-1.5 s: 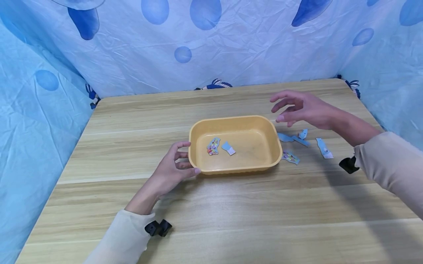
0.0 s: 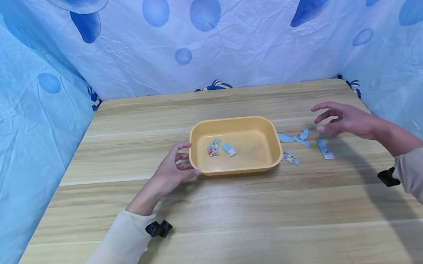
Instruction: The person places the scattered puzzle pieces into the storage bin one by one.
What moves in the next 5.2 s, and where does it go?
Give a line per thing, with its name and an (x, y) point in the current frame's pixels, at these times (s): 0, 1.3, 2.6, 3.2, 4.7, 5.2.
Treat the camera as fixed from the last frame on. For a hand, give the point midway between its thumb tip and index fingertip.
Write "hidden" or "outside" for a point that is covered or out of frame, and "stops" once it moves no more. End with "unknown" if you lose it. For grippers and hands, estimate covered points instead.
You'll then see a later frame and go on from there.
blue and white tapered puzzle piece: (325, 149) (325, 149) (324, 148) (325, 143) (321, 127) (313, 120)
right hand: (315, 119) (322, 145) (321, 149) (322, 142) (320, 126) (310, 119)

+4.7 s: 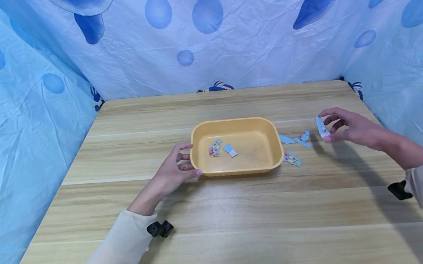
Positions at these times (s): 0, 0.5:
blue and white tapered puzzle piece: (323, 128) (314, 122)
right hand: (321, 128) (312, 121)

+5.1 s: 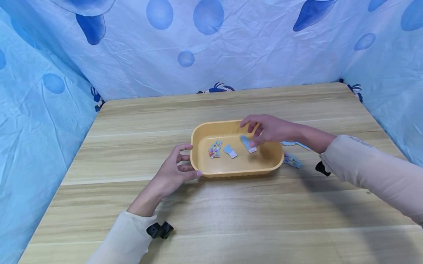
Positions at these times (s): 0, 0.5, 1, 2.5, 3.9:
right hand: (242, 136) (255, 126) (275, 119) (307, 130) (303, 139)

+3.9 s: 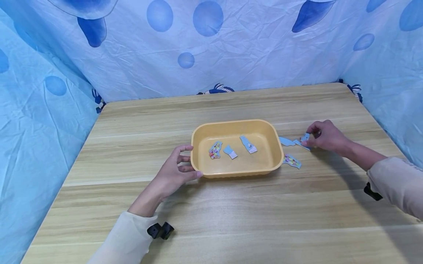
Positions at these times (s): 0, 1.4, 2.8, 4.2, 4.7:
small blue puzzle piece: (305, 138) (310, 135) (306, 128) (278, 122) (264, 127)
right hand: (303, 138) (307, 135) (305, 129) (276, 121) (262, 127)

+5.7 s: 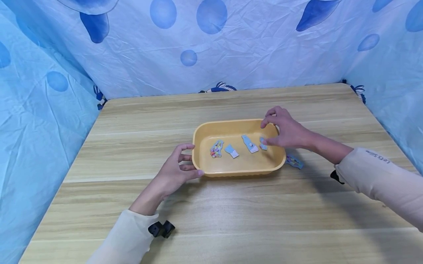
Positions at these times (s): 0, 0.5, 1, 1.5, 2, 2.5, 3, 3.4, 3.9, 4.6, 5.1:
thin blue strip puzzle piece: (306, 145) (306, 145) (306, 145) (306, 145) (306, 145) (306, 145) (306, 145) (306, 145) (305, 144) (306, 141) (303, 135)
right hand: (261, 136) (264, 129) (278, 117) (290, 120) (301, 122) (307, 132) (304, 139) (303, 142) (302, 144) (303, 140) (302, 135)

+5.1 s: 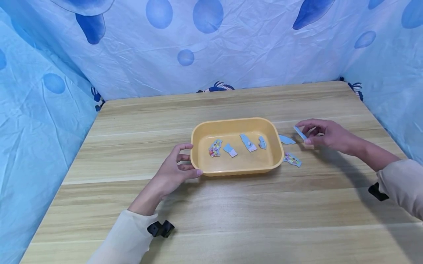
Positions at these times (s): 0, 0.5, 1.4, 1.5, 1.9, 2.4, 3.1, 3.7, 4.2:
thin blue strip puzzle piece: (301, 133) (298, 128) (287, 123) (285, 123) (277, 124) (269, 126) (248, 130) (236, 134) (227, 139)
right hand: (300, 133) (297, 128) (286, 123) (284, 123) (275, 124) (266, 125) (245, 130) (232, 134) (224, 142)

